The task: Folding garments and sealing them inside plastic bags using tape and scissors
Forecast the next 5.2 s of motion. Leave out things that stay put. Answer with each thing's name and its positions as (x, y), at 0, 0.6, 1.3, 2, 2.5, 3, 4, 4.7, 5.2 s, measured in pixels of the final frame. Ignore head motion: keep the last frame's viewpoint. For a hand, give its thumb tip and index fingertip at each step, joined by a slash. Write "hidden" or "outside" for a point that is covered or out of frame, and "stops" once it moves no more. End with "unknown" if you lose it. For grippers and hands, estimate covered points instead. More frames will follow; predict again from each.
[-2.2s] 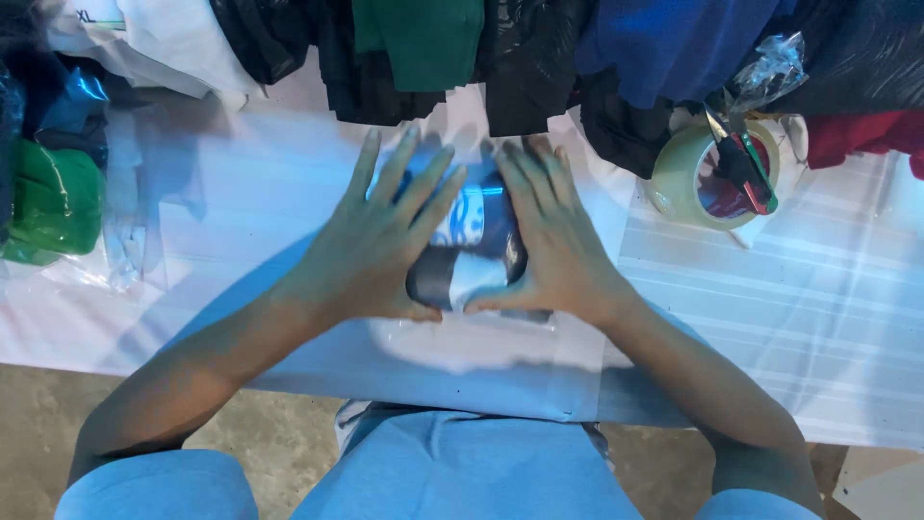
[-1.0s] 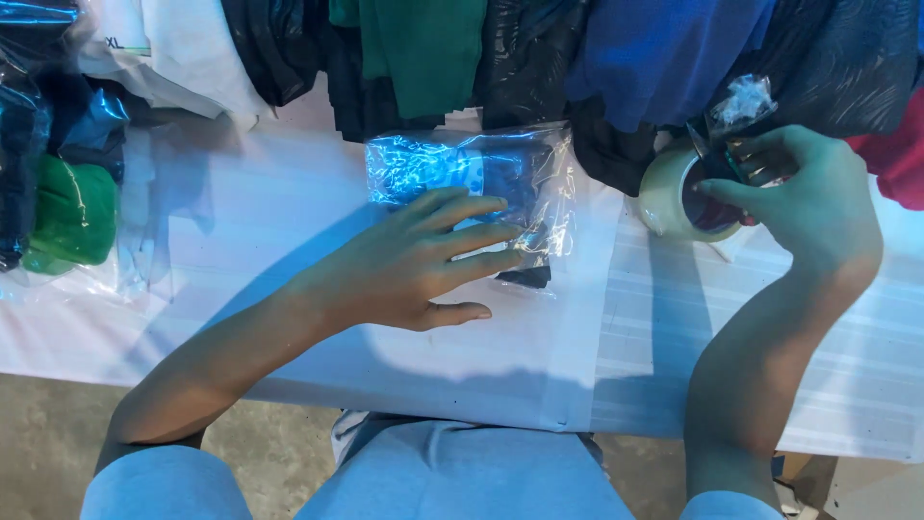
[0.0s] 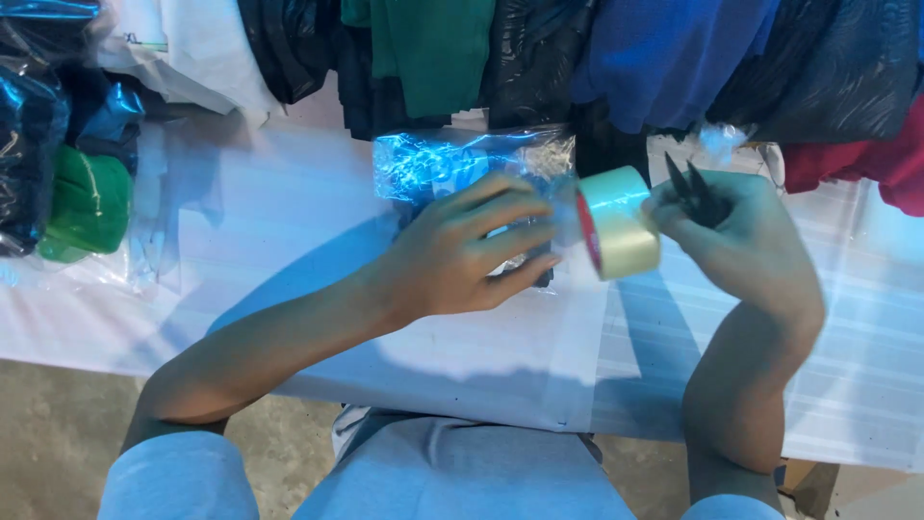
roll of clear packing tape: (616, 222) (569, 220) (561, 218) (556, 212) (567, 226) (577, 245) (589, 250) (594, 250) (600, 241)
black thread snips: (697, 195) (621, 203) (599, 220) (585, 229) (674, 209) (643, 244) (654, 261) (652, 260) (698, 230)
left hand: (555, 258)/(555, 231) (562, 192)/(564, 196) (558, 171)/(574, 140) (546, 130)/(551, 148) (569, 187)/(576, 186) (580, 235)/(593, 229) (591, 255)/(600, 254) (592, 253)/(606, 243) (588, 229)/(605, 223)
right hand: (651, 210)/(648, 221) (588, 211)/(581, 211) (584, 224)/(579, 217) (571, 236)/(566, 219) (644, 214)/(665, 188) (608, 262)/(618, 217) (603, 266)/(616, 240) (603, 271)/(618, 232) (629, 252)/(628, 220)

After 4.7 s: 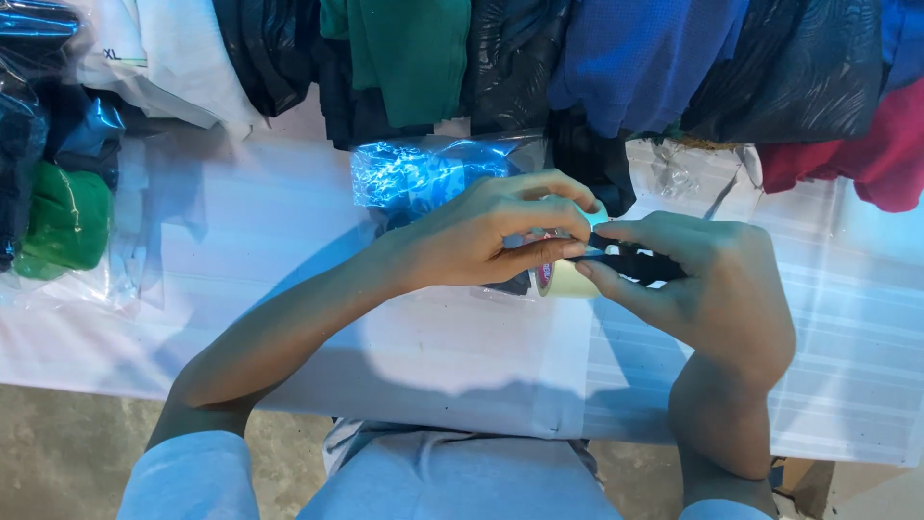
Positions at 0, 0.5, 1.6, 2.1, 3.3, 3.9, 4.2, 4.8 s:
roll of clear packing tape: (572, 251) (579, 243) (612, 247) (631, 253) (627, 253) (626, 252) (615, 243) (560, 265)
black thread snips: (628, 260) (672, 229) (730, 232) (751, 219) (742, 219) (739, 216) (717, 205) (637, 212)
left hand: (573, 255)/(587, 245) (569, 232)/(585, 225) (624, 153)/(638, 134) (664, 186)/(690, 160) (701, 183)/(681, 184) (732, 138)/(688, 177) (660, 202)/(637, 189) (568, 281)/(575, 197)
right hand: (585, 273)/(599, 235) (611, 255)/(609, 223) (684, 252)/(675, 240) (708, 243)/(698, 231) (697, 246)/(694, 231) (691, 241)/(707, 241) (672, 216)/(708, 229) (600, 224)/(612, 222)

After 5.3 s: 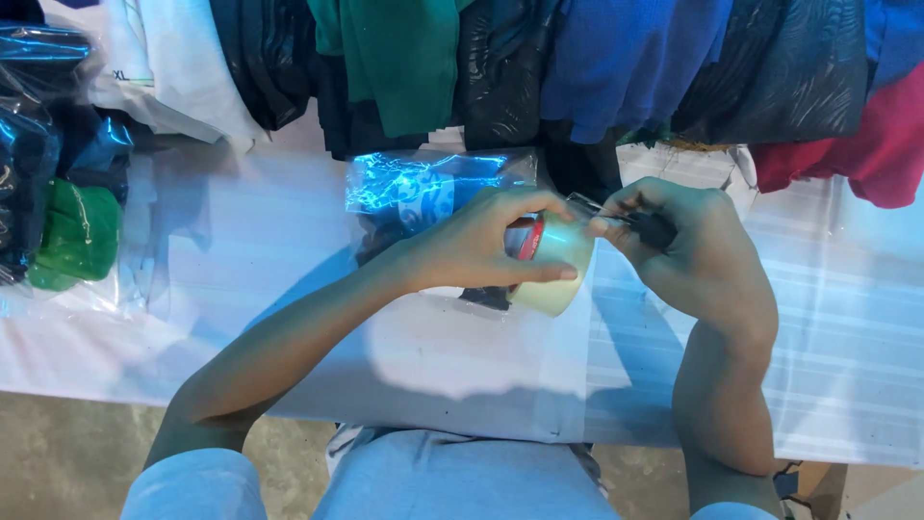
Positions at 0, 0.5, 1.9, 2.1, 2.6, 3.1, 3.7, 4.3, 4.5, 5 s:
roll of clear packing tape: (550, 264) (547, 279) (549, 296) (552, 293) stops
black thread snips: (638, 224) (670, 187) (678, 216) (700, 219) (654, 258) (632, 255) (632, 254) (629, 258) (644, 260) (623, 258)
left hand: (570, 276)/(578, 225) (550, 337)/(559, 199) (604, 274)/(606, 279) (604, 256)/(613, 253) (604, 242)/(612, 235) stops
right hand: (596, 231)/(609, 222) (618, 192)/(642, 201) (620, 265)/(630, 226) (667, 265)/(653, 211) (629, 287)/(622, 260) (606, 285)/(596, 247) (605, 280)/(597, 250) (605, 289)/(603, 269) (618, 290)/(616, 263) (595, 286)/(597, 260)

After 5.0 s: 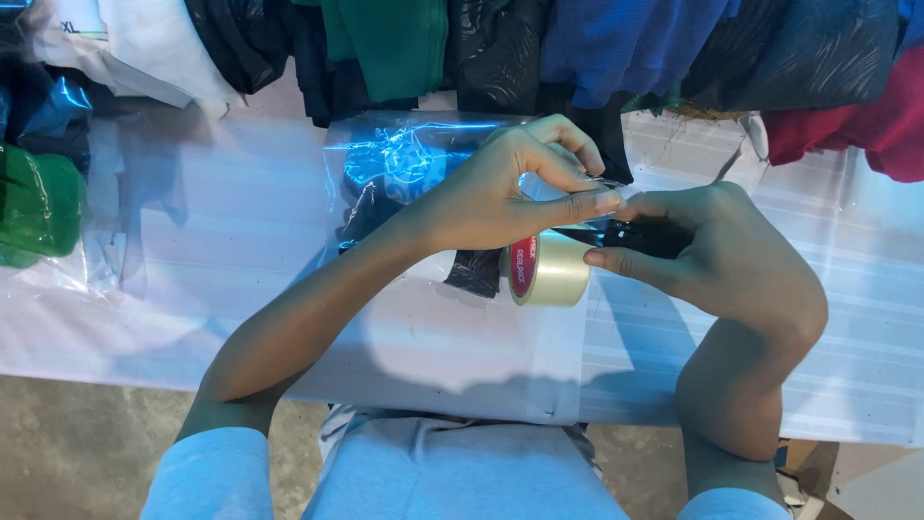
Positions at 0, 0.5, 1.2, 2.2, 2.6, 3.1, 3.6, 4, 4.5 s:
roll of clear packing tape: (549, 264) (546, 264) (548, 254) (586, 197) (589, 210) (584, 204) (585, 199) (569, 194) (572, 202)
black thread snips: (627, 234) (619, 234) (662, 220) (689, 155) (689, 155) (690, 133) (692, 123) (689, 142) (677, 147)
left hand: (607, 210)/(616, 208) (607, 212)/(618, 208) (576, 131)/(615, 157) (621, 213)/(583, 265) (602, 293)/(566, 275) (600, 297)/(576, 267) (601, 286)/(577, 268) (579, 251)/(569, 198) (606, 237)/(623, 176)
right hand: (596, 264)/(598, 236) (581, 257)/(578, 239) (611, 263)/(608, 219) (643, 176)/(664, 177) (646, 173)/(661, 167) (644, 147)/(658, 154) (642, 138)/(646, 143) (630, 166)/(653, 160) (621, 169)/(644, 167)

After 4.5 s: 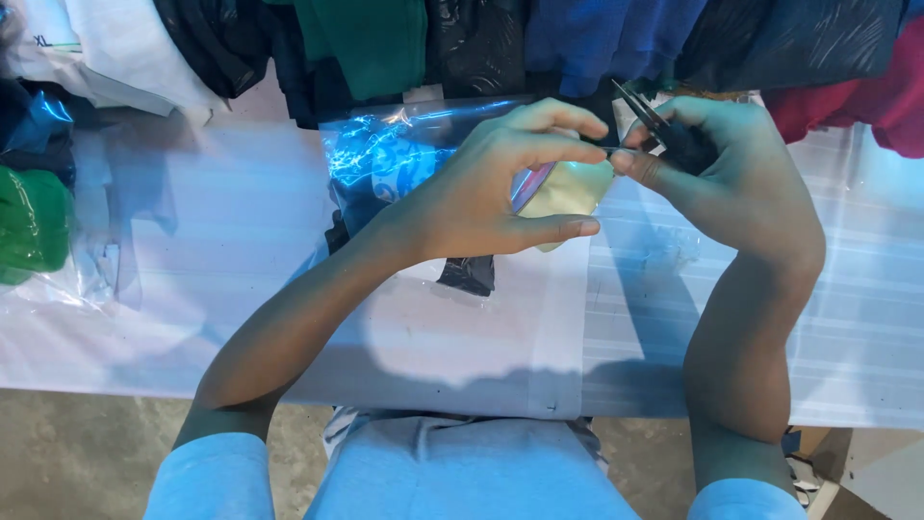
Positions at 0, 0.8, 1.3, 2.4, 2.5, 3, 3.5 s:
black thread snips: (670, 133) (666, 136) (722, 126) (732, 110) (712, 120) (657, 143) (659, 150)
left hand: (597, 230)/(613, 166) (589, 216)/(607, 152) (596, 221)/(609, 138) (599, 220)/(609, 141) (599, 221)/(610, 140) (594, 222)/(607, 151) (594, 223)/(611, 165)
right hand: (613, 158)/(637, 155) (612, 155)/(628, 157) (644, 168)/(658, 146) (653, 114)/(664, 108) (631, 142)/(630, 104) (628, 133)/(635, 126) (642, 157)/(631, 126)

